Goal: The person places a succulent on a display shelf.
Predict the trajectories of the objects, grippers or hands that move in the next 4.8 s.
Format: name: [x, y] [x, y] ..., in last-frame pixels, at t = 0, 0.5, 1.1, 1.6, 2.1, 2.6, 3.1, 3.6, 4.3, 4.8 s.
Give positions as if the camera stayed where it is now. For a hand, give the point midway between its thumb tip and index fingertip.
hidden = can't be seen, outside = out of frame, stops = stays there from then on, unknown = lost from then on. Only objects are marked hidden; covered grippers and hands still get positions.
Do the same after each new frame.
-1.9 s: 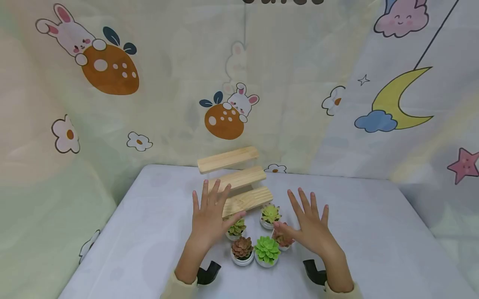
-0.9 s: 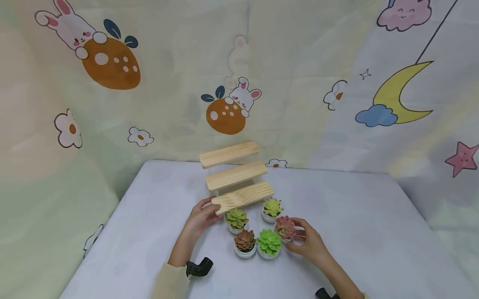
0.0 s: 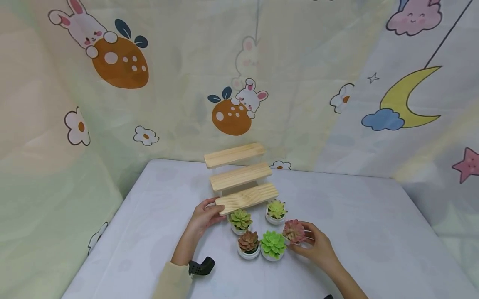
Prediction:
pink succulent in white pot: [293, 233] [296, 230] [287, 207] [273, 188] [257, 170] [248, 155] [241, 147] stops
right hand: [296, 236] [299, 233] [288, 210] [276, 192] [260, 173] [251, 159] [244, 150] [244, 147] [251, 152] [264, 162]

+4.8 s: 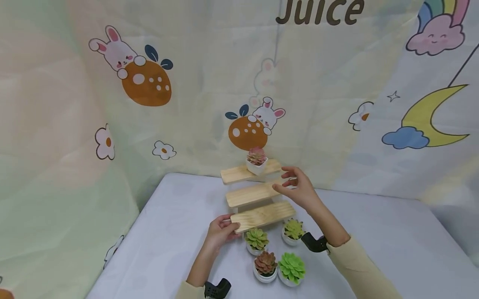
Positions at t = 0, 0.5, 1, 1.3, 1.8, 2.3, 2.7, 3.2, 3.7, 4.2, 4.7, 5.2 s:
bright green succulent in white pot: [291, 269] [291, 269] [291, 269] [291, 269] [291, 267] [293, 266] [296, 258] [290, 232] [270, 212] [258, 194] [249, 188] [246, 186]
right hand: [281, 177] [297, 210] [292, 249] [290, 261] [290, 269] [292, 268] [295, 260] [288, 234] [271, 215] [258, 196] [250, 189] [246, 188]

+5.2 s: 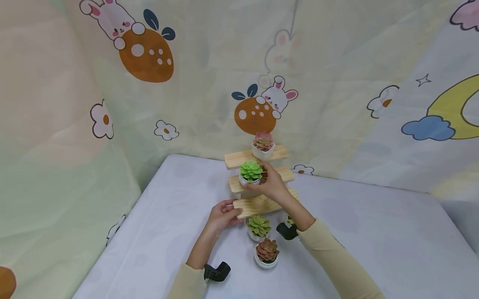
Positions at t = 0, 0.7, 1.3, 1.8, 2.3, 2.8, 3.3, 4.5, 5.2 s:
pale yellow-green succulent in white pot: [292, 222] [292, 222] [292, 222] [292, 222] [292, 222] [299, 221] [298, 221] [302, 210] [294, 190]
right hand: [251, 176] [255, 177] [281, 185] [294, 194] [300, 208] [298, 217] [298, 222] [303, 210] [296, 190]

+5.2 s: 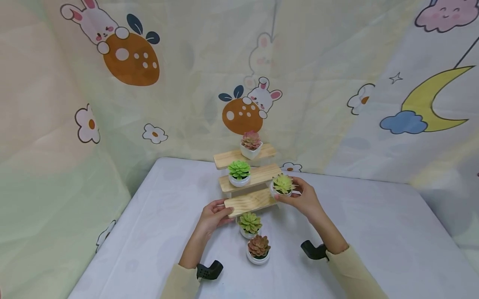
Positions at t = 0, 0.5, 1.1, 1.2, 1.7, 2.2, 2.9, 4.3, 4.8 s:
pale yellow-green succulent in white pot: [281, 186] [275, 182] [269, 174] [268, 173] [264, 169] stops
right hand: [284, 187] [277, 182] [271, 174] [270, 173] [267, 170] [266, 169] [269, 170] [273, 212] [267, 230]

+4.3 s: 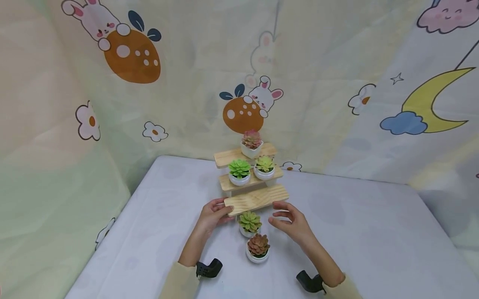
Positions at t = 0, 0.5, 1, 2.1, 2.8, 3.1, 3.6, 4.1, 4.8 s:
brown succulent in white pot: [257, 248] [257, 248] [258, 247] [271, 239] [273, 212] [266, 204] [256, 197] [246, 196] [244, 197]
right hand: [273, 211] [267, 229] [259, 248] [271, 240] [273, 212] [267, 205] [256, 196] [247, 196] [245, 197]

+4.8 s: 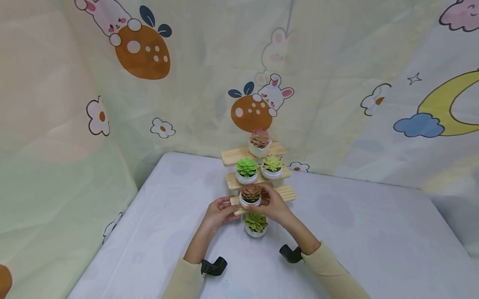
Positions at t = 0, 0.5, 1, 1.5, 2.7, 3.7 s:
olive green succulent in white pot: [256, 223] [256, 223] [256, 223] [256, 224] [267, 219] [278, 199]
right hand: [252, 197] [262, 200] [264, 217] [259, 226] [269, 221] [281, 200]

